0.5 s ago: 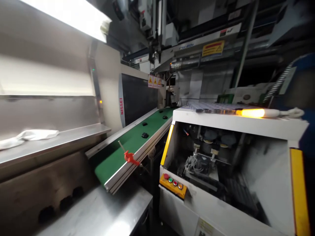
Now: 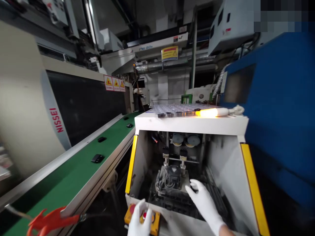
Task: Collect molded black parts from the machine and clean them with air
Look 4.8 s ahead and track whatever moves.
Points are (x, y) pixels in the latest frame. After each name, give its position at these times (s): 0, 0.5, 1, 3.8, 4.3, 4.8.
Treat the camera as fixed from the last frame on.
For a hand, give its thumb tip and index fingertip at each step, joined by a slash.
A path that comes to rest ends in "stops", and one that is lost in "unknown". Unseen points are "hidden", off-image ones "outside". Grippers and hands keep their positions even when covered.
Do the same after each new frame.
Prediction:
black molded plastic part: (97, 158) (97, 158) (97, 158) (97, 158) (97, 158) (92, 167)
left hand: (148, 208)/(145, 203) (168, 152)/(159, 146) (168, 148)/(166, 148) unknown
right hand: (188, 186)/(189, 182) (178, 150)/(189, 148) (180, 150)/(183, 151) unknown

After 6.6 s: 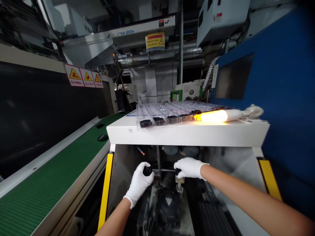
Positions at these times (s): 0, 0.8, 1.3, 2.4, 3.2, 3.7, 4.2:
black molded plastic part: (178, 172) (175, 169) (174, 166) (174, 166) (177, 166) (178, 167) (185, 171)
black molded plastic part: (147, 170) (156, 169) (154, 164) (155, 164) (157, 167) stops
left hand: (151, 172)/(149, 167) (161, 168)/(158, 166) (161, 163)/(157, 164) (163, 162)/(160, 164) (136, 200)/(129, 189) outside outside
right hand: (180, 178)/(177, 170) (173, 167)/(177, 170) (175, 166)/(175, 161) (177, 165)/(177, 161) (177, 167)/(178, 164) (177, 166)/(179, 158) (195, 201)/(197, 188)

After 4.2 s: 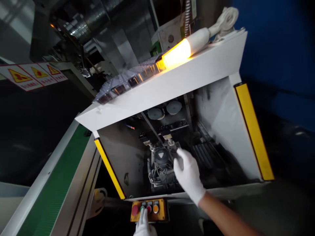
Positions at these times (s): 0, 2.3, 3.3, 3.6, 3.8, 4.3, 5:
right hand: (177, 151)/(179, 141) outside unknown

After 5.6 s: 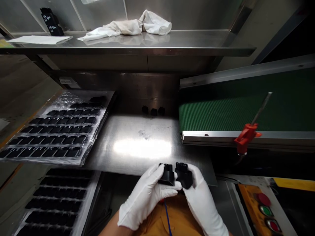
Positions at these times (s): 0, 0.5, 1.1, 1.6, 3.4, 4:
black molded plastic part: (166, 174) (168, 176) (168, 177) (166, 178) (156, 167) (159, 168)
black molded plastic part: (184, 175) (188, 178) (189, 178) (185, 183) (173, 161) (175, 162)
left hand: (164, 166)/(172, 171) (164, 167)/(177, 171) (173, 185)/(175, 173) (168, 179)/(169, 169) (159, 179)/(156, 160) (156, 164)/(163, 166)
right hand: (179, 177)/(180, 167) (182, 174)/(184, 170) (194, 182)/(197, 173) (192, 189)/(193, 183) (178, 160)/(175, 158) (223, 146)/(253, 138)

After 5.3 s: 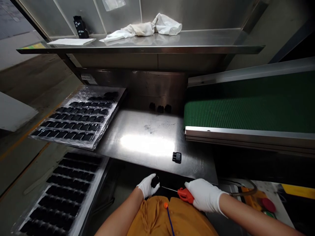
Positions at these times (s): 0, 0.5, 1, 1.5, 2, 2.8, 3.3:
red air blow gun: (186, 195) (187, 188) (188, 188) (185, 185) (185, 186) (185, 185) (184, 189)
right hand: (192, 200)/(192, 197) (196, 195)/(193, 192) (197, 196)/(193, 192) (195, 193)/(192, 190) (195, 194)/(191, 191) (195, 193)/(191, 190) (194, 196)/(190, 194)

